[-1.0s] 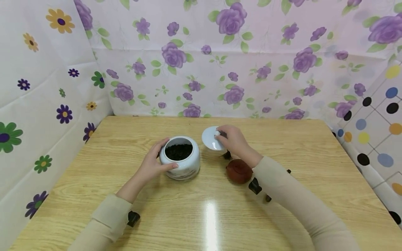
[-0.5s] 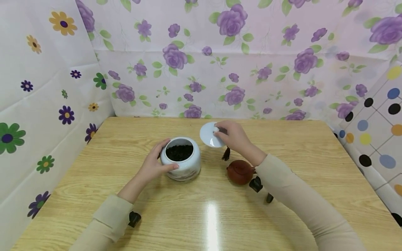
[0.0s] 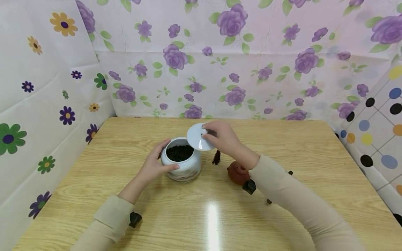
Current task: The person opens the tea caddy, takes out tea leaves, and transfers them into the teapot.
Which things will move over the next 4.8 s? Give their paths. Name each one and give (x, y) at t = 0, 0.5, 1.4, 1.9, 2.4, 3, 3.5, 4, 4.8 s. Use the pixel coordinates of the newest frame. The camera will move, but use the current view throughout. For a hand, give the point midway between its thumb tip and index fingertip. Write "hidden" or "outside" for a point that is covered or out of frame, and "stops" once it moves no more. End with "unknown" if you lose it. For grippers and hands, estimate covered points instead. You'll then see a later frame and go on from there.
white ceramic tea caddy lid with dark tassel: (201, 137) (187, 142) (177, 147) stops
right hand: (199, 132) (186, 137) (175, 142) (174, 143) (177, 143) (186, 146) stops

